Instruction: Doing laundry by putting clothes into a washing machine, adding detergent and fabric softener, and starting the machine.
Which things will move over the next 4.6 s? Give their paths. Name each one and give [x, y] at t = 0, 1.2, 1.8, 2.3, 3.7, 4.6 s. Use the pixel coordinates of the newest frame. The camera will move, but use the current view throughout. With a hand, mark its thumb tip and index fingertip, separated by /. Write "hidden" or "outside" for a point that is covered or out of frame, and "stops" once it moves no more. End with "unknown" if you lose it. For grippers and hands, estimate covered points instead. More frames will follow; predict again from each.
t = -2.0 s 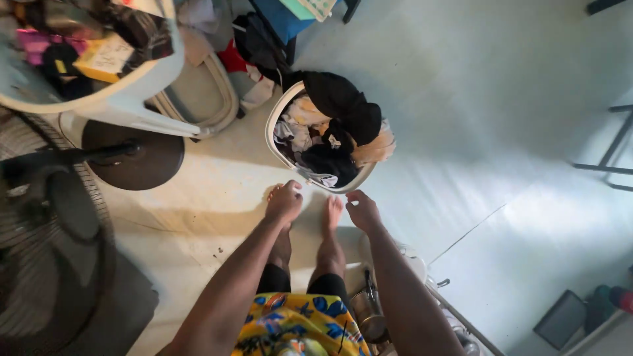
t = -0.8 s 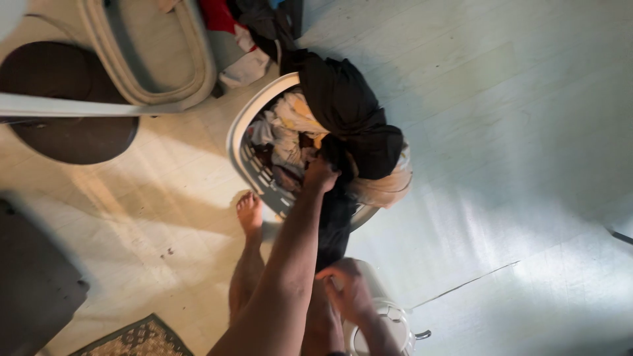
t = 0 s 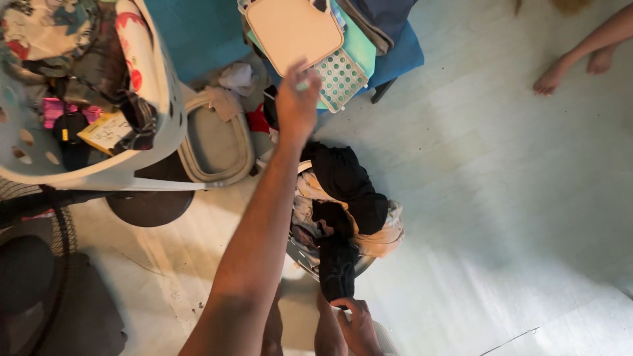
black shorts with white trim: [337, 267] outside hidden outside hidden hidden
small navy and white sock: [303, 85] outside outside outside outside [328, 10]
left hand: [318, 83]/[306, 71] outside unknown
right hand: [340, 312]/[335, 300] outside unknown

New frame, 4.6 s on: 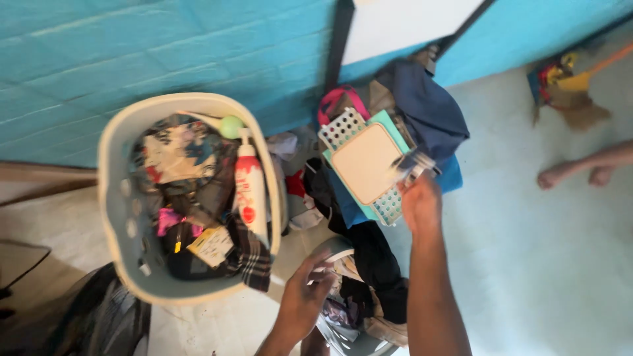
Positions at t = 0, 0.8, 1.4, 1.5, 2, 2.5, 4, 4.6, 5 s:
small navy and white sock: [412, 166] outside outside stops
large black garment: [379, 267] [379, 267] [379, 267] [379, 267] [379, 267] [379, 267] outside outside hidden
left hand: [332, 279]/[330, 260] outside outside outside outside [347, 345]/[349, 342] outside outside unknown
right hand: [416, 185]/[415, 182] outside outside outside outside [408, 329]/[411, 323] [380, 337]/[369, 326] outside unknown

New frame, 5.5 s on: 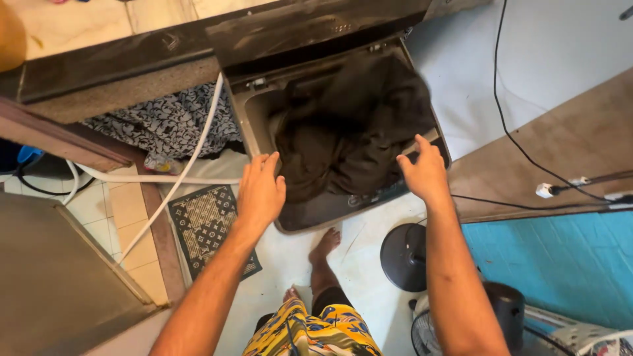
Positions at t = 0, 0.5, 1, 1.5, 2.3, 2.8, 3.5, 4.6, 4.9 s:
large black garment: [351, 133] [335, 157] [330, 164] stops
left hand: [287, 179]/[282, 154] [334, 177]/[351, 157] [338, 172]/[335, 171] [342, 141]/[353, 128] [320, 69]/[324, 34] [317, 123]/[319, 125] [205, 158]/[209, 162] [202, 154]/[206, 158] [218, 151]/[222, 155]
right hand: [400, 158]/[417, 137] [417, 138]/[419, 124] [447, 151]/[448, 140] [402, 134]/[403, 122] [375, 221]/[379, 215] [383, 191]/[379, 186] [328, 99]/[325, 103] [331, 130]/[331, 131] [325, 106]/[326, 119]

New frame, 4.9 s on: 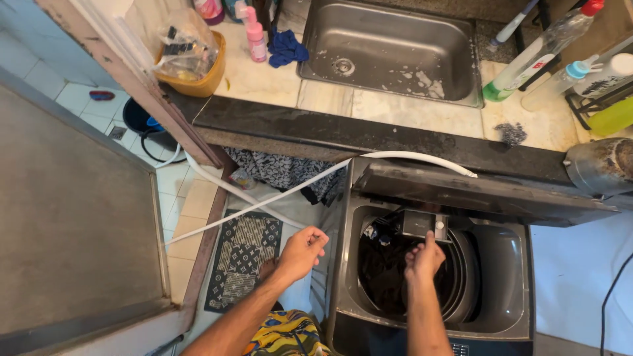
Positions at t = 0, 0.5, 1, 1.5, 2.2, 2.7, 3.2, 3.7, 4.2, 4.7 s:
pink Surf detergent pouch: [242, 179] [242, 179] [242, 179] [242, 179] [223, 174] [196, 155] [447, 286] [523, 312] [456, 288] [448, 281]
left hand: [325, 238]/[325, 239] [287, 257]/[287, 259] [238, 226]/[242, 225] [231, 183]/[228, 181] [221, 173]/[223, 174] [209, 172]/[206, 180] [467, 328]/[442, 329] [527, 338]/[506, 292] [448, 262]/[455, 260] [437, 250]/[443, 251]
right hand: [429, 232]/[424, 244] [426, 228]/[425, 241] [315, 222]/[311, 219] [235, 198]/[233, 206] [254, 207]/[254, 208] [231, 239]/[255, 208] [403, 316]/[423, 302] [447, 353]/[457, 321] [432, 312]/[455, 299] [432, 295]/[452, 286]

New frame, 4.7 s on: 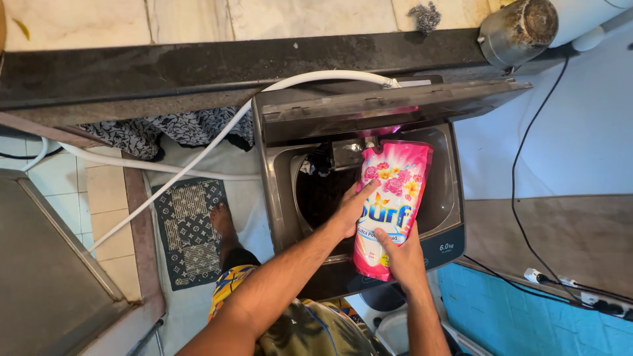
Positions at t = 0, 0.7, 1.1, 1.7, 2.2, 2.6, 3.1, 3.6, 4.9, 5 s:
pink Surf detergent pouch: [390, 210] [391, 212] [389, 212] [388, 223] [398, 227] [400, 229] [400, 230] [395, 231] [384, 230] [385, 230]
left hand: [374, 182]/[380, 179] [374, 188]/[379, 184] [371, 189]/[377, 186] [371, 199]/[376, 196] [383, 201]/[387, 199] [387, 202]/[391, 200] [388, 203]/[392, 200] [382, 204]/[386, 201] [371, 205]/[375, 200] [372, 204]/[377, 201]
right hand: [377, 231]/[394, 214] [381, 233]/[396, 216] [381, 234]/[393, 217] [380, 244]/[392, 226] [389, 247]/[403, 231] [393, 249]/[406, 232] [394, 251]/[407, 234] [390, 252]/[402, 235] [380, 251]/[391, 235] [381, 251]/[392, 234]

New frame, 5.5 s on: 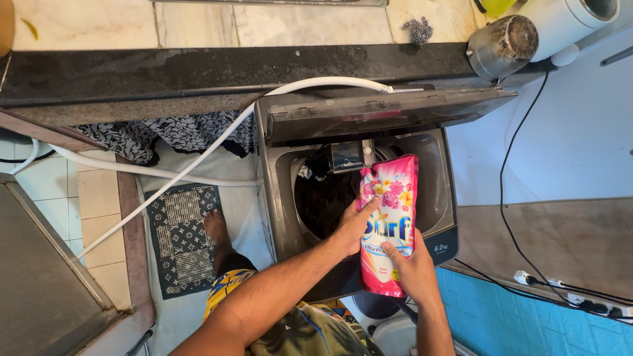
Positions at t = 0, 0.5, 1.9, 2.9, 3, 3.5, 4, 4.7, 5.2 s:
pink Surf detergent pouch: [388, 224] [392, 225] [379, 229] [396, 216] [396, 214] [340, 215] [71, 129] [103, 157] [137, 141]
black and white patterned curtain: [166, 136] [166, 136] [166, 136] [166, 136] [166, 136] [166, 136] [166, 136] [195, 132] [218, 131]
left hand: [376, 200]/[380, 197] [381, 200]/[386, 198] [367, 205]/[372, 202] [383, 195]/[387, 189] [386, 199]/[389, 192] [315, 210]/[324, 188] outside [127, 120]/[126, 112] [203, 132]/[215, 139]
right hand: [384, 244]/[395, 229] [389, 243]/[399, 228] [377, 248]/[388, 232] [378, 244]/[392, 225] [383, 243]/[389, 227] [372, 222]/[372, 195] [83, 138]/[105, 148] [110, 162]/[123, 166] [142, 140]/[151, 144]

